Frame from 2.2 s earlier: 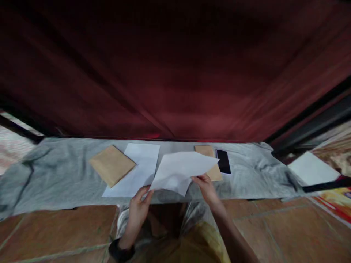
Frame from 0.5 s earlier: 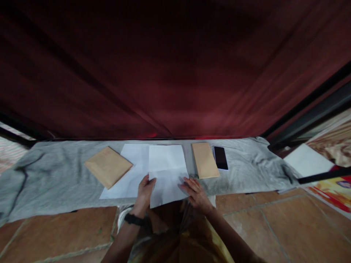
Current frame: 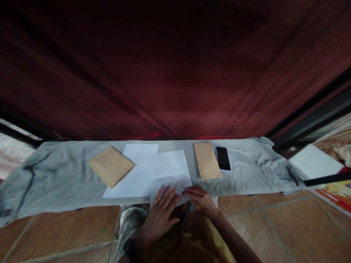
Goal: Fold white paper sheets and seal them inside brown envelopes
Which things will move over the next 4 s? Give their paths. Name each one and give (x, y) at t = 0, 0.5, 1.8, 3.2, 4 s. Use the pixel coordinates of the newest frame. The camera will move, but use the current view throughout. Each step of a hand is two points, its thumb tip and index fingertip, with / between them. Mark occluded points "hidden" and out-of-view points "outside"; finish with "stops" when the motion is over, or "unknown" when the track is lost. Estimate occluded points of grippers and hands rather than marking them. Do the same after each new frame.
white paper sheet: (171, 178) (171, 177) (170, 169) stops
left hand: (175, 213)/(180, 196) (159, 206)/(166, 199) (166, 182)/(170, 173) (174, 184)/(176, 174) (174, 182)/(174, 172)
right hand: (190, 199)/(182, 195) (192, 194)/(188, 193) (188, 174)/(190, 175) (188, 172)/(190, 170) (188, 169)/(190, 167)

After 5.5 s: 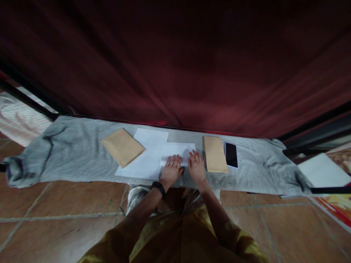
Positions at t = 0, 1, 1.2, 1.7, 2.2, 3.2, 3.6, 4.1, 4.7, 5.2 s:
left hand: (182, 169)/(181, 159) (182, 167)/(181, 157) (182, 167)/(181, 157) (182, 170)/(182, 160) (178, 172)/(181, 161) (178, 174)/(173, 161) (184, 178)/(182, 165) (182, 178)/(181, 166) (182, 160)/(180, 150) (176, 160)/(173, 150)
right hand: (190, 160)/(190, 154) (187, 162)/(187, 154) (187, 162)/(187, 154) (187, 162)/(187, 154) (178, 166)/(178, 157) (186, 170)/(189, 159) (187, 168)/(188, 158) (183, 166)/(183, 158) stops

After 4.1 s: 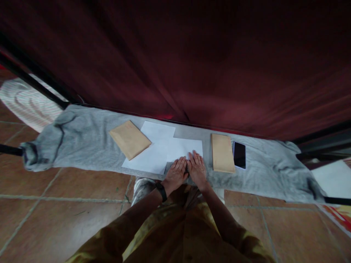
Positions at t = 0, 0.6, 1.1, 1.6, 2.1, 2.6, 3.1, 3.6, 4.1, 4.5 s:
left hand: (187, 174)/(187, 163) (188, 156)/(187, 147) (182, 156)/(180, 146) (182, 156)/(180, 146) (182, 156)/(180, 146) (182, 155)/(180, 145) (182, 152)/(179, 142) (187, 166)/(186, 156) (184, 168)/(184, 157) (183, 168)/(183, 159)

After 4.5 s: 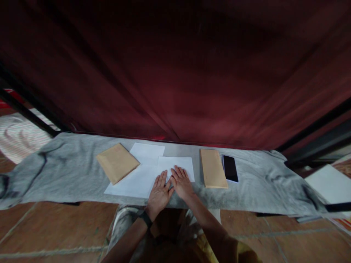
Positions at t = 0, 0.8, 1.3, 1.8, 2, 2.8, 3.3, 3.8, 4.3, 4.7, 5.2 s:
left hand: (173, 188)/(173, 178) (177, 179)/(175, 168) (171, 183)/(170, 173) (170, 184)/(170, 173) (170, 184)/(170, 174) (164, 181)/(161, 175) (165, 187)/(168, 177) (164, 189)/(166, 180) (185, 177)/(180, 167) (179, 179)/(173, 168) (176, 194)/(174, 181)
right hand: (173, 178)/(171, 169) (181, 178)/(182, 168) (181, 178)/(182, 169) (182, 161)/(181, 157) (181, 160)/(181, 157) (187, 175)/(188, 178) (177, 185)/(173, 178) (180, 180)/(180, 170) (183, 181)/(180, 170) (182, 180)/(180, 171) (181, 180)/(180, 170)

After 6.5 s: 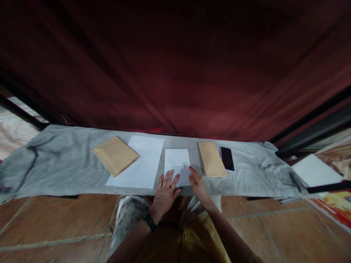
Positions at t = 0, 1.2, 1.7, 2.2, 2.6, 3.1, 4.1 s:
left hand: (178, 189)/(179, 176) (180, 202)/(181, 184) (178, 202)/(179, 184) (171, 198)/(173, 184) (166, 189)/(175, 181) (168, 186)/(172, 185) (172, 182)/(174, 173)
right hand: (190, 177)/(188, 168) (187, 190)/(186, 177) (190, 191)/(188, 178) (188, 192)/(185, 181) (188, 187)/(185, 180) (189, 185)/(185, 182) (189, 175)/(189, 176)

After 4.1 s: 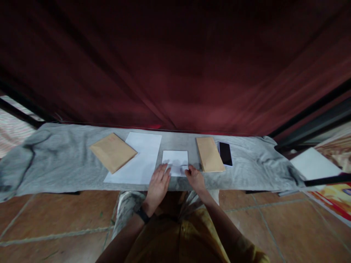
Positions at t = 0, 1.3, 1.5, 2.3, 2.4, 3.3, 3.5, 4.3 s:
left hand: (170, 177)/(172, 169) (177, 184)/(175, 171) (177, 183)/(175, 170) (166, 180)/(171, 175) (164, 183)/(172, 175) (166, 173)/(166, 178) (165, 172)/(165, 176) (176, 183)/(179, 173)
right hand: (187, 171)/(187, 172) (187, 170)/(188, 167) (187, 169)/(187, 166) (188, 178)/(185, 175) (189, 179)/(183, 178) (188, 170)/(187, 173) (188, 169)/(187, 173) (187, 168)/(188, 170)

